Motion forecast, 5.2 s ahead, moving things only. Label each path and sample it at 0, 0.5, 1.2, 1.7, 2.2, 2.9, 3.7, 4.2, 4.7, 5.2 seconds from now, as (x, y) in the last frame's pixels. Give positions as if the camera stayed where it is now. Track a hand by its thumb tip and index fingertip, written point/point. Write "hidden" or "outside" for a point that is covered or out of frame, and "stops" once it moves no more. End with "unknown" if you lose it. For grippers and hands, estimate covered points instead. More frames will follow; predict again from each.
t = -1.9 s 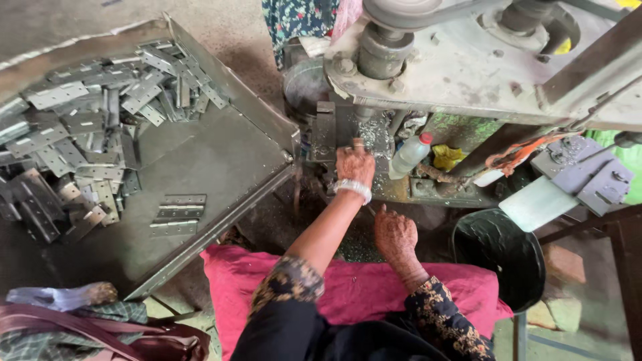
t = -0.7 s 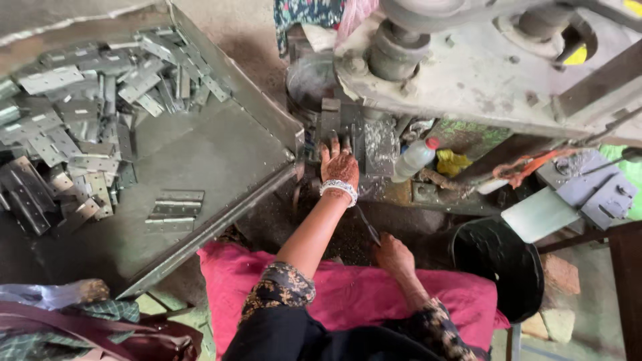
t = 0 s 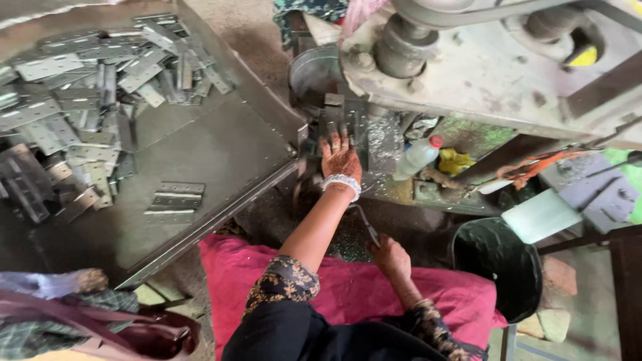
bent metal lever handle: (368, 228) (370, 227) (376, 211) (368, 209) (374, 215) (373, 216) (374, 217) (368, 222) (372, 211) (371, 216)
steel hinge: (179, 195) (179, 195) (205, 171) (291, 134) (353, 154) (347, 137) (345, 127) (346, 120) (338, 172) (348, 163)
left hand: (352, 156)/(348, 139) (358, 147)/(353, 131) (203, 184)/(197, 164) (295, 150)/(282, 145) (368, 177)/(359, 172) (355, 170)/(353, 159) (349, 156)/(349, 147) (355, 147)/(352, 137) (345, 179)/(350, 175) (357, 175)/(351, 159)
right hand: (366, 238)/(378, 237) (369, 245)/(381, 246) (382, 226)/(393, 214) (377, 226)/(387, 217) (380, 229)/(388, 215) (376, 232)/(385, 226) (373, 237)/(384, 234) (371, 238)/(382, 237) (383, 213)/(392, 198) (371, 228)/(386, 214)

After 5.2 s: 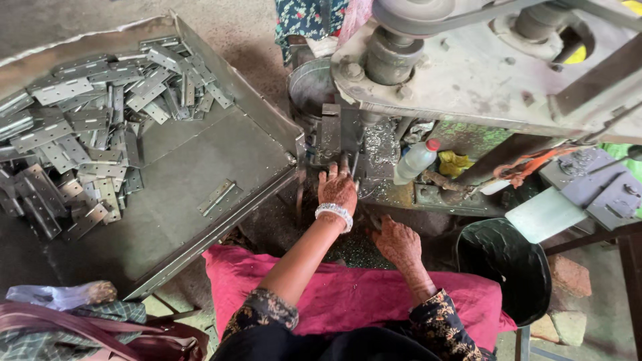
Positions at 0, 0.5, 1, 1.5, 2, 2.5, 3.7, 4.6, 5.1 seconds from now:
bent metal lever handle: (371, 221) (369, 242) (371, 236) (376, 222) (373, 230) (375, 214) (372, 217) (376, 223) (370, 235)
steel hinge: (346, 168) (344, 150) (343, 149) (343, 135) (344, 126) hidden hidden hidden hidden
steel hinge: (218, 199) (218, 199) (218, 199) (218, 199) (218, 199) (221, 193) (339, 158) (347, 144) (344, 150)
left hand: (356, 180)/(349, 165) (362, 172)/(354, 155) (358, 170)/(352, 155) (348, 163)/(348, 157) (352, 152)/(350, 143) (244, 193)/(228, 179) (345, 167)/(335, 148) (352, 164)/(349, 156) (349, 172)/(349, 156)
right hand: (371, 232)/(386, 218) (368, 254)/(379, 253) (373, 243)/(387, 248) (378, 240)/(392, 242) (378, 241)/(391, 241) (385, 228)/(392, 217) (378, 238)/(388, 217) (374, 236)/(388, 236) (372, 240)/(385, 239)

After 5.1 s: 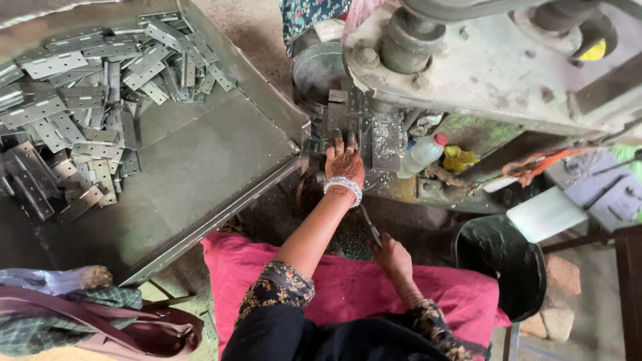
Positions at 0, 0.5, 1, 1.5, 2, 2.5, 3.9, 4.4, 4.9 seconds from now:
bent metal lever handle: (371, 228) (370, 225) (374, 219) (376, 211) (374, 207) (374, 209) (375, 216) (377, 215) (391, 193)
steel hinge: (349, 140) (348, 126) (348, 118) (361, 140) (349, 152) (351, 145) (353, 120) (326, 158) hidden
left hand: (354, 163)/(353, 147) (356, 150)/(353, 137) (357, 149)/(353, 138) (370, 157)/(367, 156) (368, 170)/(359, 164) (364, 165)/(351, 155) (356, 148)/(352, 142) (338, 181)/(344, 159) (221, 235)/(214, 225)
right hand: (373, 233)/(385, 233) (367, 236)/(380, 237) (380, 239)/(389, 232) (378, 229)/(389, 214) (375, 222)/(389, 205) (375, 220)/(388, 208) (373, 234)/(387, 231) (380, 227)/(393, 216) (409, 200)/(412, 175)

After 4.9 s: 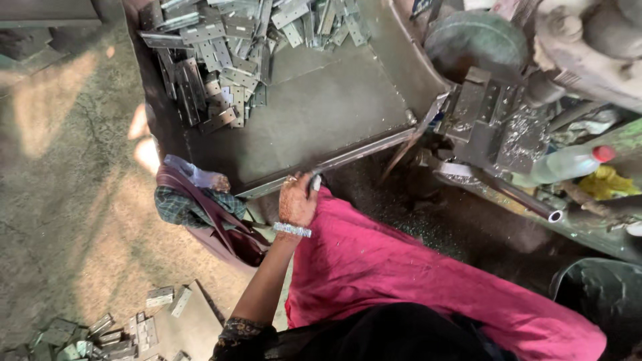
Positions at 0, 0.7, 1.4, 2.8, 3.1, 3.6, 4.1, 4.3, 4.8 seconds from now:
bent metal lever handle: (517, 195) (517, 195) (517, 195) (487, 211) (479, 219) (480, 214) (479, 220) (485, 213) (465, 229)
steel hinge: hidden hidden hidden (316, 113) (364, 116) (488, 137) (478, 137) (479, 133) (477, 130)
left hand: (317, 182)/(313, 171) (270, 132)/(255, 123) (290, 132)/(268, 120) (314, 120)/(307, 108) (376, 125)/(372, 113) (474, 146)/(487, 129) (478, 162)/(475, 142) (474, 165)/(467, 156) (469, 162)/(467, 153)
right hand: (552, 209)/(569, 182) (559, 248)/(570, 226) (544, 236)/(555, 216) (483, 231)/(502, 220) (468, 240)/(489, 227) (472, 236)/(489, 225) (469, 240)/(490, 226) (471, 228)/(491, 219) (459, 243)/(472, 247)

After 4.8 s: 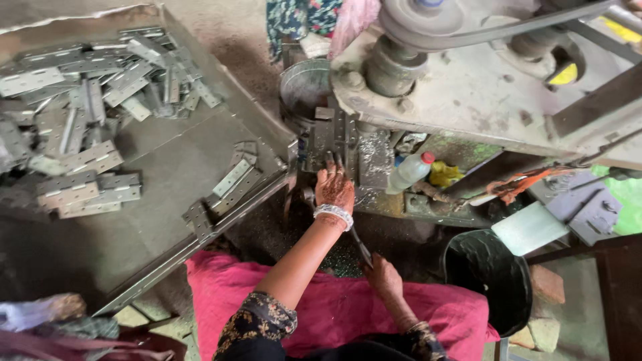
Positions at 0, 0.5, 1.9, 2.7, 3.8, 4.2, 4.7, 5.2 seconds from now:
bent metal lever handle: (361, 248) (361, 239) (364, 228) (362, 226) (361, 245) (361, 244) (362, 234) (361, 236)
steel hinge: (340, 160) (339, 153) (333, 178) (340, 162) (334, 149) (339, 137) hidden hidden
steel hinge: (234, 179) (234, 179) (234, 179) (234, 179) (234, 179) (234, 179) (242, 190) (342, 179)
left hand: (343, 189)/(340, 181) (341, 176)/(340, 159) (342, 190)/(339, 175) (352, 181)/(340, 163) (341, 172)/(340, 152) (346, 162)/(342, 146) (241, 182)/(235, 174) (348, 191)/(340, 182)
right hand: (363, 261)/(374, 260) (366, 258)/(378, 254) (369, 234)/(384, 218) (363, 242)/(377, 232) (358, 257)/(373, 254) (359, 259)/(371, 256) (361, 249)/(375, 241) (361, 251)/(375, 239)

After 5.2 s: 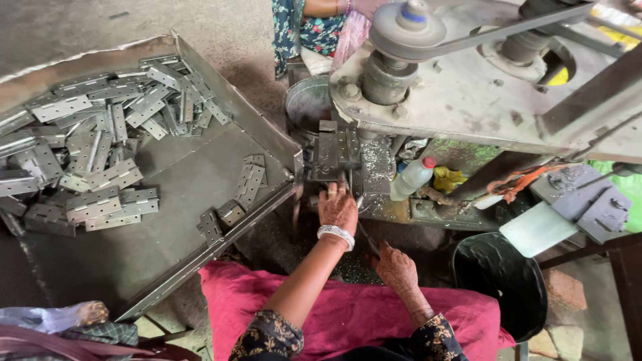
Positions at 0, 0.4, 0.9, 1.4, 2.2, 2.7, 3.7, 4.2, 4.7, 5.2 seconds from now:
steel hinge: (343, 182) (346, 165) (345, 161) (343, 163) (341, 151) (337, 152) (343, 178) (342, 167) (342, 168) (343, 162)
left hand: (353, 198)/(345, 190) (353, 185)/(347, 182) (350, 178)/(346, 167) (348, 184)/(347, 174) (346, 173)/(344, 158) (341, 169)/(341, 155) (348, 195)/(339, 177) (358, 184)/(343, 166) (352, 188)/(345, 175) (351, 183)/(345, 170)
right hand: (369, 256)/(382, 244) (369, 260)/(382, 256) (368, 261)/(382, 256) (368, 257)/(383, 255) (366, 264)/(378, 260) (366, 265)/(373, 262) (360, 256)/(378, 239) (365, 261)/(379, 259) (363, 259)/(376, 259) (368, 260)/(382, 257)

